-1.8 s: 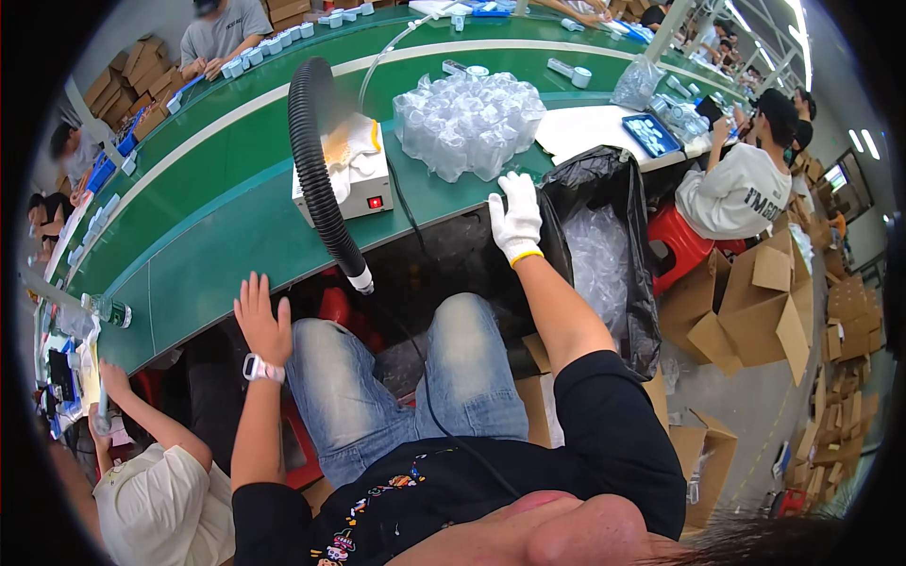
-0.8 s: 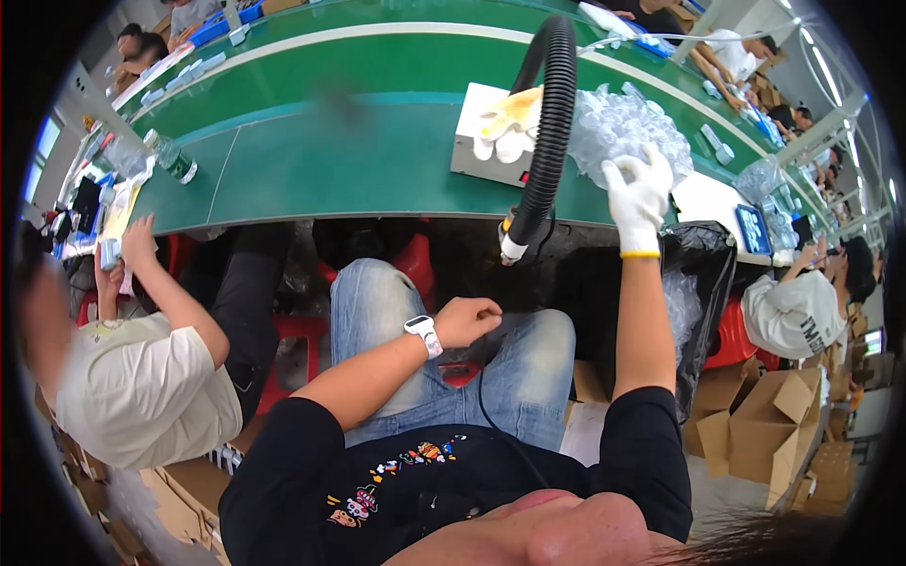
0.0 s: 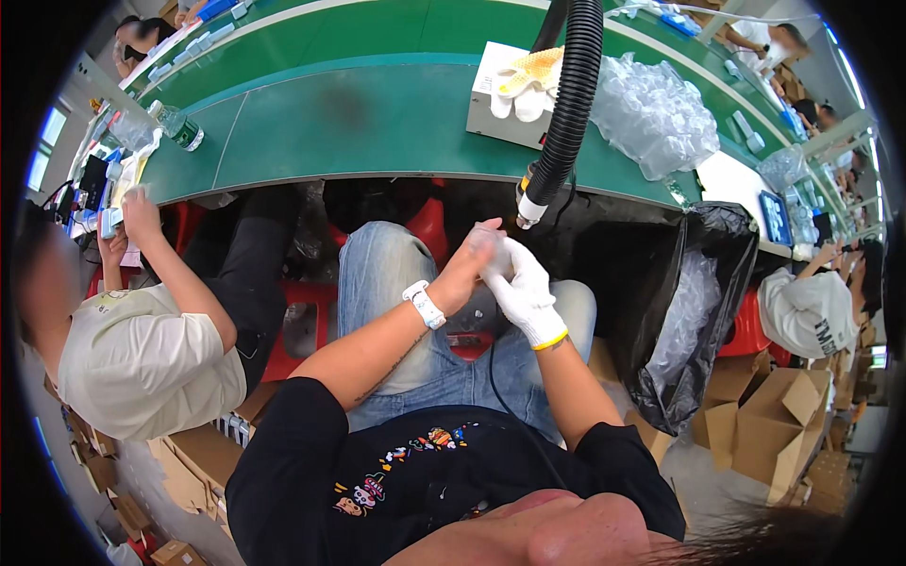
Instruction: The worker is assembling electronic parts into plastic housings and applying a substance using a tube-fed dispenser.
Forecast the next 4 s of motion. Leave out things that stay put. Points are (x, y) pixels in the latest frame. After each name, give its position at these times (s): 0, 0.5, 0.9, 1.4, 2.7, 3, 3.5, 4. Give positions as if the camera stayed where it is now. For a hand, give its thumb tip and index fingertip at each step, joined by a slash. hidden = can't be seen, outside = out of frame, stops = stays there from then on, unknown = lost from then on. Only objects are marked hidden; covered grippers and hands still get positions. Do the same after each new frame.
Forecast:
clear plastic cover: (491, 255) (497, 263) (497, 270) (510, 275) (637, 175) (615, 161) stops
small translucent plastic bag: (493, 255) (499, 265) (551, 309) (700, 312) hidden hidden hidden hidden
left hand: (489, 237)/(501, 224) (511, 266)/(505, 231) (486, 231)/(500, 236) (506, 246)/(512, 240) (474, 248)/(475, 239) (469, 253)/(471, 247) (470, 260)/(473, 255) (479, 283)/(481, 278)
right hand: (487, 268)/(494, 242) (485, 272)/(485, 250) (583, 282)/(580, 283) (694, 313)/(712, 310) (609, 170)/(621, 163) (594, 156)/(606, 150) stops

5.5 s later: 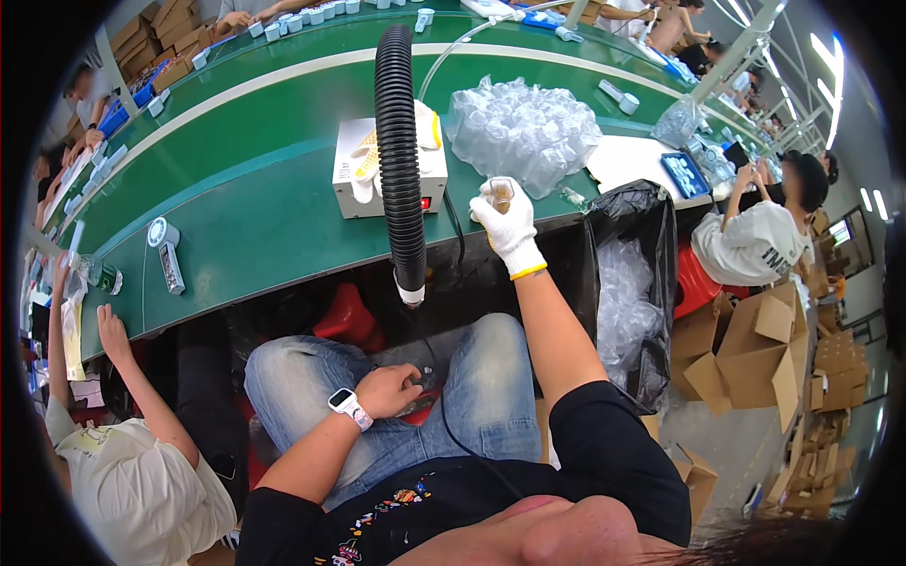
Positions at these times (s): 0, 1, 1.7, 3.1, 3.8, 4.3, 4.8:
clear plastic cover: (500, 194) (503, 194) (504, 194) hidden (408, 316) (440, 360) (429, 353)
light blue handheld fan: (166, 250) (166, 250) (166, 250) (166, 250) (219, 241) (397, 287) (407, 307)
right hand: (473, 200)/(483, 193) (476, 201)/(486, 191) (477, 201)/(487, 190) (494, 191)/(500, 179) (407, 335)/(404, 292) (438, 373)/(442, 337) (412, 355)/(421, 316)

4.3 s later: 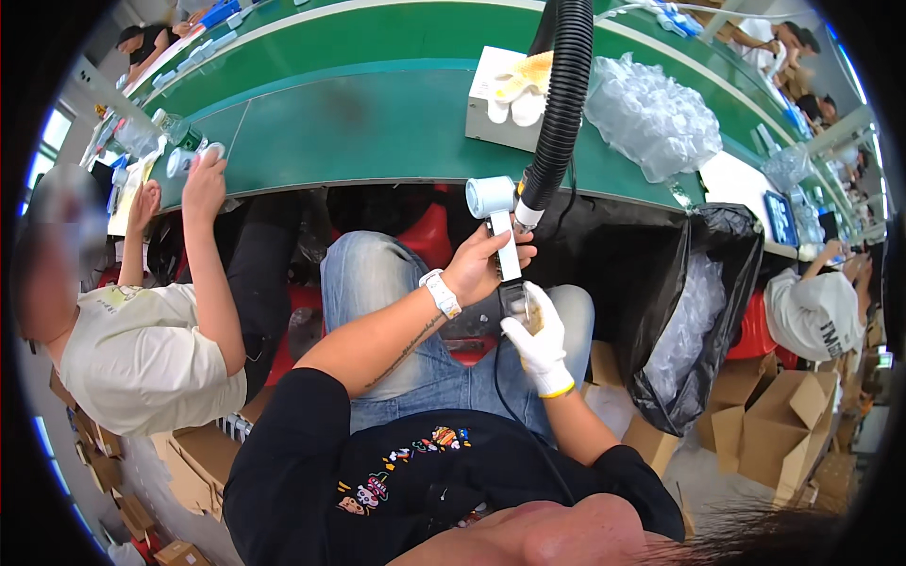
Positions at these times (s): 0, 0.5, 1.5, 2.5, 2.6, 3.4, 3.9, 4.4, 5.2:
clear plastic cover: (517, 303) (509, 292) (504, 283) (501, 387) (499, 399) (499, 341) (404, 38) (394, 20) (394, 20)
light blue handheld fan: (498, 219) (501, 241) (481, 265) (473, 384) (470, 399) (467, 333) (390, 45) (400, 35) (400, 35)
clear plastic cover: hidden hidden hidden hidden hidden hidden hidden (673, 183) (500, 260)
small translucent plastic bag: hidden hidden hidden hidden hidden hidden hidden (673, 183) (502, 263)
left hand: (505, 227)/(517, 221) (505, 263)/(515, 240) (474, 248)/(476, 224) (464, 399)/(482, 381) (462, 415)/(480, 399) (456, 355)/(457, 309) (394, 58)/(371, 41) (401, 68)/(380, 53) (509, 257)/(512, 236)
right hand: (508, 316)/(523, 283) (489, 289)/(510, 255) (496, 299)/(510, 254) (483, 397)/(474, 379) (480, 405)/(473, 387) (485, 362)/(479, 320) (655, 194)/(674, 182) (679, 195)/(690, 187) (488, 282)/(495, 260)

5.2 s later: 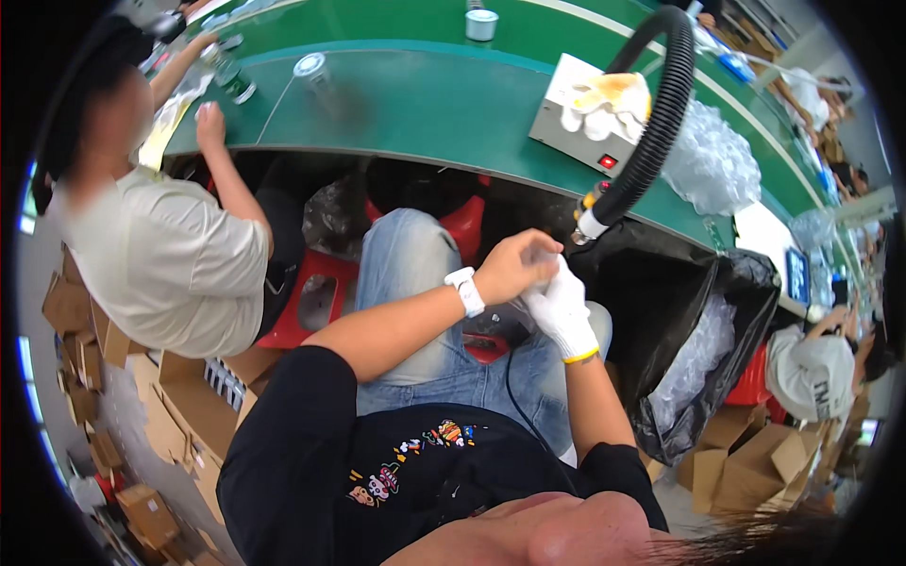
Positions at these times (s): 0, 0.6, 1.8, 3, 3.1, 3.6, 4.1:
light blue handheld fan: (316, 78) (316, 78) (364, 70) (534, 197) (540, 203) (551, 229) (508, 344)
clear plastic cover: (541, 263) (539, 255) (550, 235) (557, 276) (558, 280) (576, 273) (540, 350)
small translucent plastic bag: (542, 266) (706, 336) hidden hidden hidden hidden hidden
left hand: (552, 261)/(556, 243) (557, 233)/(549, 216) (381, 76)/(350, 57) (536, 197)/(509, 171) (542, 211)/(518, 178) (527, 214)/(528, 194) (504, 367)/(522, 344)
right hand: (524, 282)/(535, 263) (649, 321)/(663, 308) (543, 268)/(556, 232) (524, 298)/(551, 271) (527, 290)/(556, 264) (567, 278)/(541, 261) (516, 367)/(514, 343)

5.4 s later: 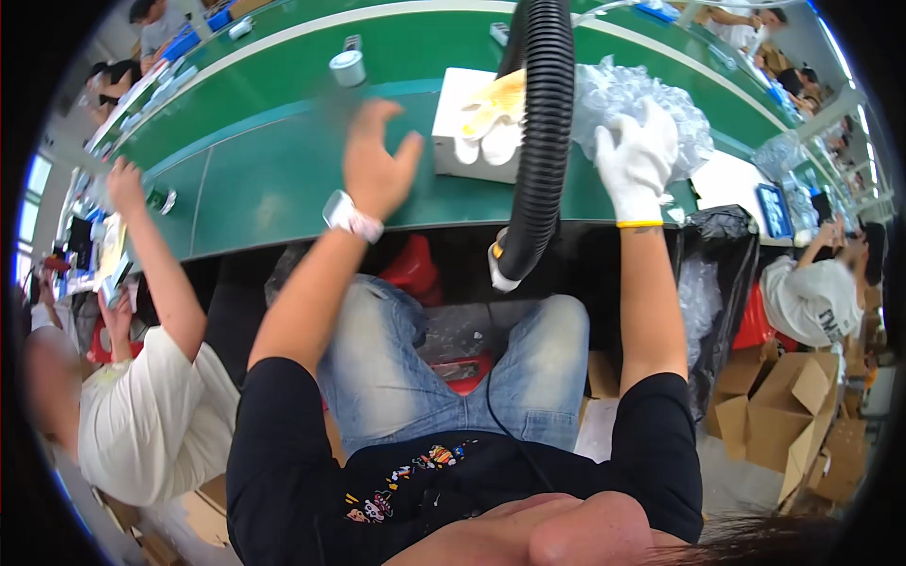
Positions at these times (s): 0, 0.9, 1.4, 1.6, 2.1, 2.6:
clear plastic cover: hidden (479, 282) (469, 295) (502, 310) (488, 284) (510, 281)
small translucent plastic bag: hidden (498, 293) (554, 348) (685, 286) hidden hidden
left hand: (411, 136)/(394, 109) (484, 289)/(496, 259) (474, 271)/(486, 260) (500, 290)/(506, 271) (467, 261)/(462, 253) (485, 301)/(481, 296)
right hand: (606, 129)/(622, 115) (490, 304)/(501, 273) (589, 347)/(576, 340) (681, 286)/(667, 280) (480, 323)/(481, 289) (493, 287)/(512, 255)

